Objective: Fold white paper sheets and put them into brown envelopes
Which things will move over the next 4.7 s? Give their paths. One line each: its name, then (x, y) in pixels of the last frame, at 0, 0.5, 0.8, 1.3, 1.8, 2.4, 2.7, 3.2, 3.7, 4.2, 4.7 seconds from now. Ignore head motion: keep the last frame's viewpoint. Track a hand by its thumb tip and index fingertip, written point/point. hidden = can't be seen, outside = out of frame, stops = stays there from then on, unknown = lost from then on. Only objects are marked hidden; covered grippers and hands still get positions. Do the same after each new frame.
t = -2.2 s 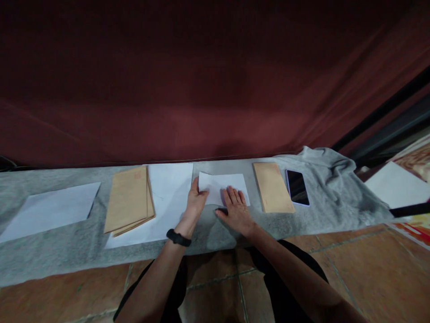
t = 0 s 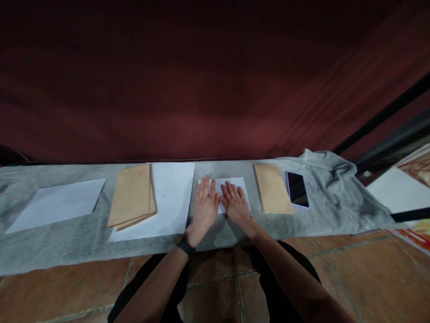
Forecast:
left hand: (217, 195)/(215, 182) (223, 194)/(216, 182) (218, 192)/(211, 181) (218, 193)/(215, 182) (217, 194)/(211, 183) (219, 205)/(215, 192) (221, 213)/(218, 197) (215, 213)/(205, 198) (222, 199)/(222, 185) (219, 192)/(219, 181) (216, 192)/(209, 182)
right hand: (224, 200)/(222, 187) (228, 195)/(230, 183) (230, 192)/(238, 182) (228, 191)/(231, 182) (224, 191)/(229, 180) (228, 201)/(229, 188) (226, 213)/(230, 197) (234, 212)/(243, 195) (224, 196)/(223, 187) (222, 188)/(225, 180) (227, 190)/(236, 180)

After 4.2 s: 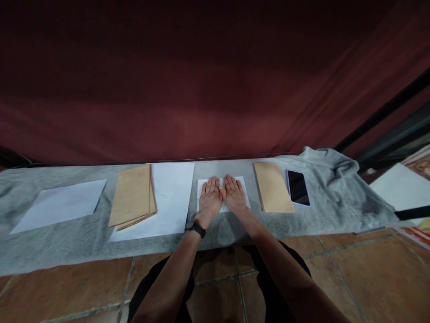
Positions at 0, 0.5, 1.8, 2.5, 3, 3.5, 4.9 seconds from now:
folded white paper sheet: (222, 195) (222, 195) (222, 195) (222, 195) (237, 168) (217, 198) (222, 202)
left hand: (219, 191)/(218, 180) (216, 192)/(209, 181) (220, 208)/(208, 194) (220, 207)/(213, 193) (222, 198)/(218, 184) (201, 186)/(202, 186) (227, 210)/(228, 197)
right hand: (222, 188)/(224, 179) (227, 190)/(235, 179) (237, 204)/(242, 190) (243, 195)/(244, 191) (253, 180)/(249, 175) (235, 211)/(223, 209) (243, 220)/(230, 215)

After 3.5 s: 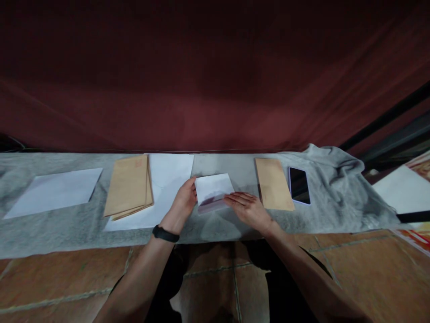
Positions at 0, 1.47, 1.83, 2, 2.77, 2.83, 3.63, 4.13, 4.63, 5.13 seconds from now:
left hand: (199, 179)/(200, 179) (225, 204)/(227, 191) (196, 205)/(211, 199) (201, 212)/(212, 204) (206, 198)/(206, 202) (206, 197)/(207, 201) (204, 192)/(204, 190) (204, 192)/(201, 182) (210, 192)/(210, 181) (217, 198)/(219, 182)
right hand: (233, 206)/(221, 203) (241, 215)/(228, 209) (237, 206)/(233, 207) (237, 201)/(236, 205) (236, 194)/(234, 193) (236, 194)/(234, 193) (236, 191)/(238, 195) (235, 191)/(238, 191) (224, 192)/(225, 180) (218, 194)/(221, 182)

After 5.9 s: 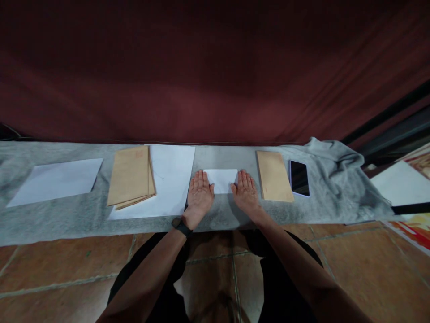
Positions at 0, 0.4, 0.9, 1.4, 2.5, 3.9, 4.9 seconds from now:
left hand: (212, 185)/(205, 173) (227, 194)/(228, 180) (217, 187)/(214, 174) (213, 186)/(204, 173) (231, 201)/(226, 184) (210, 182)/(204, 169) (210, 185)/(205, 162)
right hand: (233, 185)/(239, 172) (219, 186)/(219, 175) (223, 185)/(226, 173) (231, 185)/(236, 172) (228, 190)/(231, 176) (218, 199)/(225, 181) (240, 179)/(239, 175)

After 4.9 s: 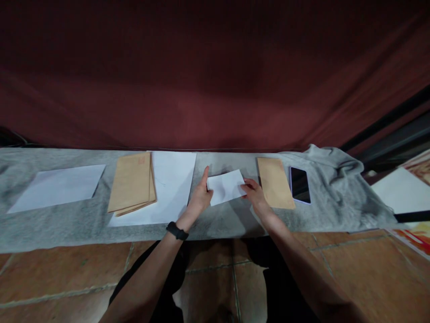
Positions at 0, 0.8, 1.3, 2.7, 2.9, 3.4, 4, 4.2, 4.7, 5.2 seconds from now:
left hand: (211, 192)/(206, 169) (236, 208)/(233, 191) (233, 210)/(234, 193) (224, 196)/(220, 182) (225, 196)/(226, 183) (221, 193)/(214, 180) (218, 196)/(212, 182) (222, 207)/(224, 191) (221, 210)/(213, 193) (226, 198)/(226, 184)
right hand: (240, 185)/(240, 182) (241, 192)/(242, 180) (224, 195)/(224, 184) (233, 193)/(234, 181) (224, 193)/(224, 182) (227, 194)/(232, 181) (234, 194)/(238, 181) (223, 204)/(225, 188) (230, 208)/(236, 190) (225, 194)/(226, 183)

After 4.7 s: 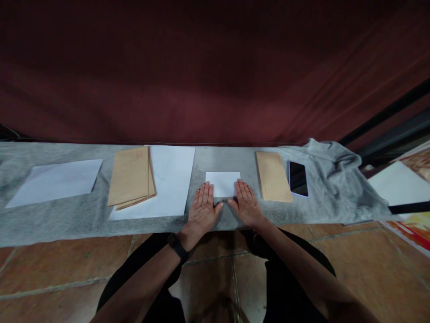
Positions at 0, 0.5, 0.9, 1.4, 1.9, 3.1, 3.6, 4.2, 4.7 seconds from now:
left hand: (220, 203)/(212, 187) (225, 192)/(225, 178) (220, 188)/(216, 175) (217, 187)/(209, 174) (225, 200)/(226, 183) (228, 207)/(225, 187) (228, 204)/(226, 188) (217, 189)/(214, 175) (223, 192)/(224, 178)
right hand: (229, 201)/(235, 184) (224, 188)/(225, 177) (226, 187)/(231, 174) (231, 187)/(239, 174) (224, 194)/(227, 180) (225, 202)/(226, 186) (228, 198)/(229, 182) (232, 190)/(236, 175) (226, 190)/(225, 179)

